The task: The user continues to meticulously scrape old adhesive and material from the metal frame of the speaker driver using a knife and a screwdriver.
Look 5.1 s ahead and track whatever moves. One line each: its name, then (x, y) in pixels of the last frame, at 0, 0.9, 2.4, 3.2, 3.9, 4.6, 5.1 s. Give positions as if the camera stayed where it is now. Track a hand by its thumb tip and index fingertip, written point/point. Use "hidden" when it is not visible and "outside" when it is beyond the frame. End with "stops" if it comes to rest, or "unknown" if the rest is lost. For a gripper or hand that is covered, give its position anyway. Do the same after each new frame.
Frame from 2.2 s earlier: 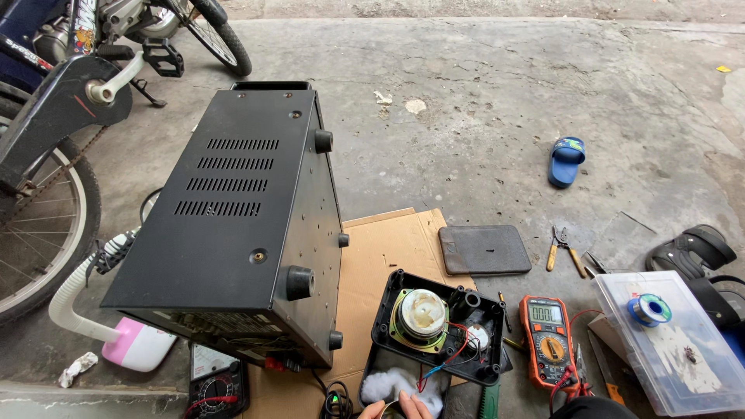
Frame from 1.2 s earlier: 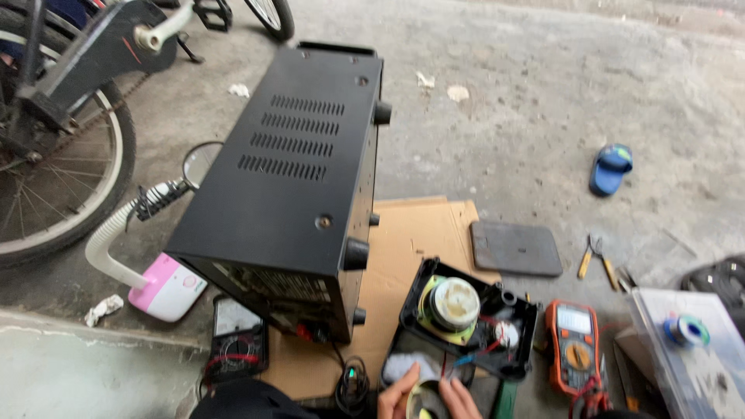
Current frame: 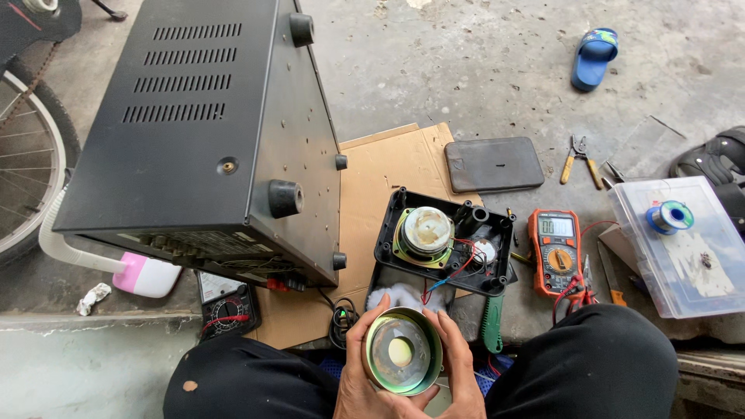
round metal magnet cover: (402, 350) (399, 302) (431, 221) (381, 200) (366, 221) (373, 216) (377, 216)
left hand: (438, 389)/(380, 306) (386, 298)/(376, 273) (454, 241)/(419, 193) (361, 185)/(386, 193) (335, 210)/(389, 221) (345, 202)/(394, 215) (350, 202)/(397, 215)
right hand: (384, 389)/(438, 314) (421, 309)/(413, 290) (454, 209)/(439, 199) (533, 136)/(505, 137) (491, 170)/(470, 174) (497, 171)/(476, 175) (499, 167)/(475, 172)

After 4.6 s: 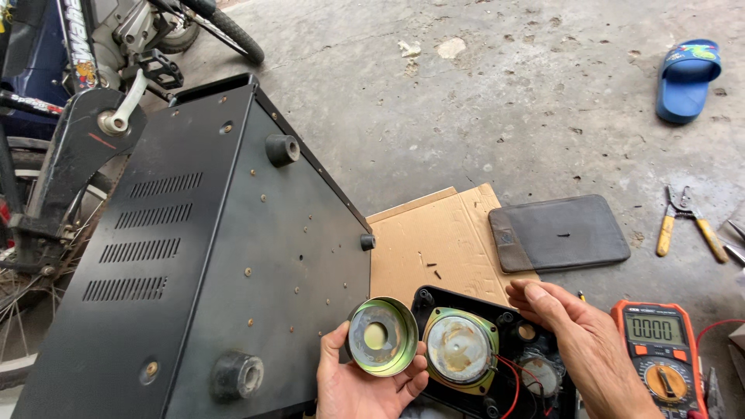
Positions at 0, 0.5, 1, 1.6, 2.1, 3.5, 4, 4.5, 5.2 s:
round metal magnet cover: (382, 336) (387, 335) (380, 330) (383, 330) (389, 336) (438, 343) (429, 340) stops
left hand: (347, 323)/(410, 330) (352, 322)/(415, 329) (348, 318)/(404, 322) (348, 318)/(405, 321) (401, 330)/(393, 320) (474, 383)/(412, 297) (458, 379)/(408, 303) (453, 380)/(402, 306) (449, 374)/(408, 308)
right hand: (533, 290)/(508, 285) (532, 288)/(504, 286) (535, 291)/(508, 286) (532, 291)/(505, 289) (525, 300)/(507, 286) (471, 333)/(457, 312) (497, 309)/(478, 300) (512, 300)/(486, 297) (553, 280)/(510, 282)

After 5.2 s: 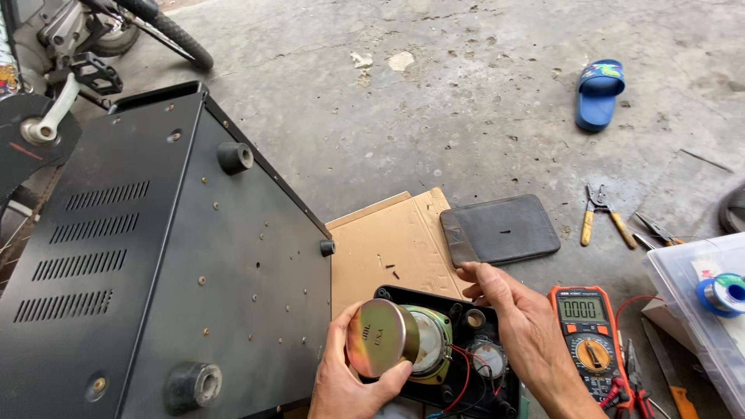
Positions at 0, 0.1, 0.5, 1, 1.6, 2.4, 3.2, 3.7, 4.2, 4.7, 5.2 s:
round metal magnet cover: (382, 338) (384, 339) (358, 329) (342, 326) (341, 327) (343, 329) (344, 329) (392, 341) (399, 343) stops
left hand: (404, 365)/(365, 307) (402, 365)/(369, 307) (350, 337)/(363, 312) (315, 327)/(349, 309) (309, 324)/(342, 311) (310, 324)/(350, 313) (310, 324)/(355, 313) (420, 372)/(369, 308) (427, 366)/(378, 309) (410, 375)/(382, 310) (416, 372)/(385, 310)
right hand: (489, 269)/(455, 275) (494, 269)/(461, 274) (486, 271)/(453, 278) (486, 273)/(453, 280) (482, 274)/(450, 280) (478, 275)/(448, 285) (478, 277)/(447, 288) (449, 296)/(431, 312) (423, 346)/(414, 312) (390, 387)/(418, 298) (386, 381)/(412, 316)

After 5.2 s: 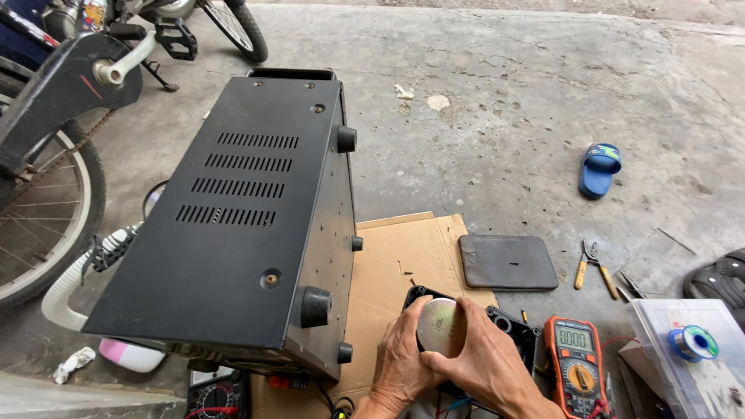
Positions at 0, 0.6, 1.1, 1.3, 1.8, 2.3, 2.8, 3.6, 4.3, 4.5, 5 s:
round metal magnet cover: (441, 327) (440, 329) (442, 333) (435, 337) (439, 332) (428, 335) (434, 338) (441, 336) (417, 309) (439, 325) (448, 331)
black speaker panel with driver: (477, 342) (477, 342) (477, 342) (477, 342) (473, 347) (466, 350) (467, 354) (472, 354) (464, 357) (472, 359) (474, 363)
left hand: (448, 356)/(428, 299) (444, 349)/(428, 305) (456, 363)/(431, 307) (447, 363)/(433, 307) (443, 361)/(401, 303) (409, 350)/(398, 313) (431, 384)/(416, 307) (462, 369)/(430, 305) (439, 325)/(400, 294) (468, 357)/(423, 296) (469, 362)/(437, 302)
right hand: (426, 357)/(450, 309) (420, 358)/(457, 312) (432, 365)/(453, 322) (430, 367)/(437, 301) (426, 355)/(447, 301) (414, 359)/(434, 303) (437, 379)/(434, 302) (456, 372)/(446, 314) (456, 375)/(450, 307) (476, 365)/(459, 297) (447, 367)/(462, 299)

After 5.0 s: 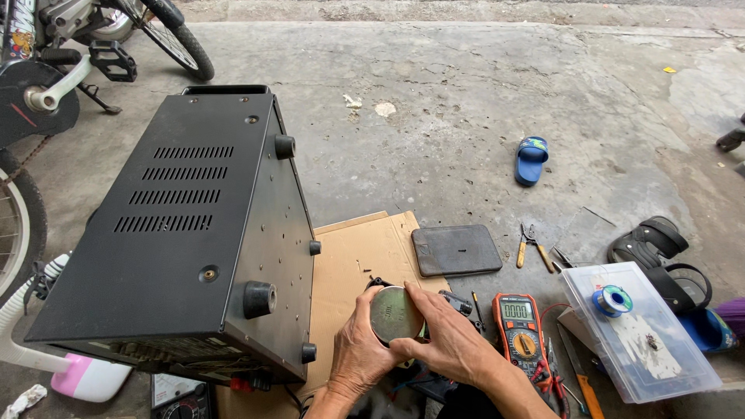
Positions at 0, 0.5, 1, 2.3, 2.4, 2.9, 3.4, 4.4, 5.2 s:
left hand: (414, 339)/(383, 289) (406, 342)/(386, 291) (405, 342)/(384, 296) (411, 339)/(386, 288) (408, 337)/(386, 286) (380, 336)/(385, 287) (400, 359)/(383, 293) (409, 344)/(381, 295) (412, 352)/(387, 301)
right hand: (395, 347)/(406, 284) (386, 342)/(401, 294) (385, 344)/(400, 294) (399, 349)/(391, 281) (396, 347)/(390, 281) (376, 342)/(391, 288) (387, 357)/(387, 284) (376, 334)/(389, 288) (376, 340)/(397, 309)

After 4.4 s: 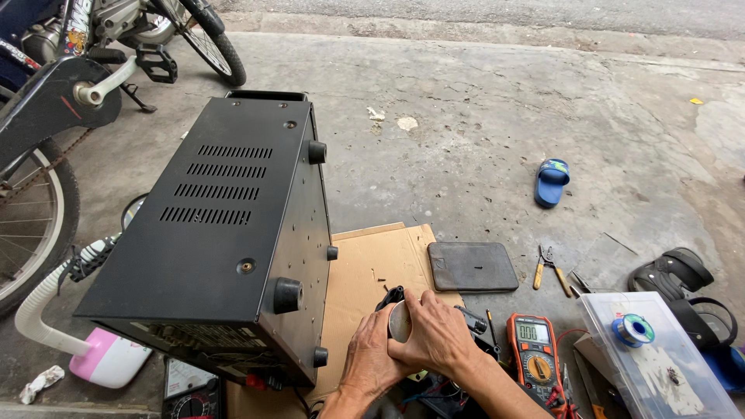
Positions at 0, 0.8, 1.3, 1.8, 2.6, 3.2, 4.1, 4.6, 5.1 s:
round metal magnet cover: (402, 322) (404, 330) (404, 329) (409, 336) (438, 336) (435, 331) (404, 332) (402, 331) (395, 333)
black speaker panel with driver: (433, 346) (435, 350) (435, 351) (431, 355) (454, 361) (462, 347) (428, 343) (425, 342) (423, 349)
left hand: (422, 355)/(397, 304) (425, 363)/(403, 310) (424, 362)/(400, 308) (414, 375)/(392, 298) (445, 368)/(435, 304) (434, 364)/(412, 295) (404, 352)/(400, 309) (405, 357)/(402, 305) (395, 364)/(388, 312)
right hand: (390, 342)/(405, 297) (389, 348)/(411, 318) (387, 345)/(411, 321) (393, 373)/(417, 295) (511, 359)/(517, 346) (457, 323)/(458, 299) (389, 357)/(415, 325) (391, 361)/(407, 313) (386, 369)/(399, 305)

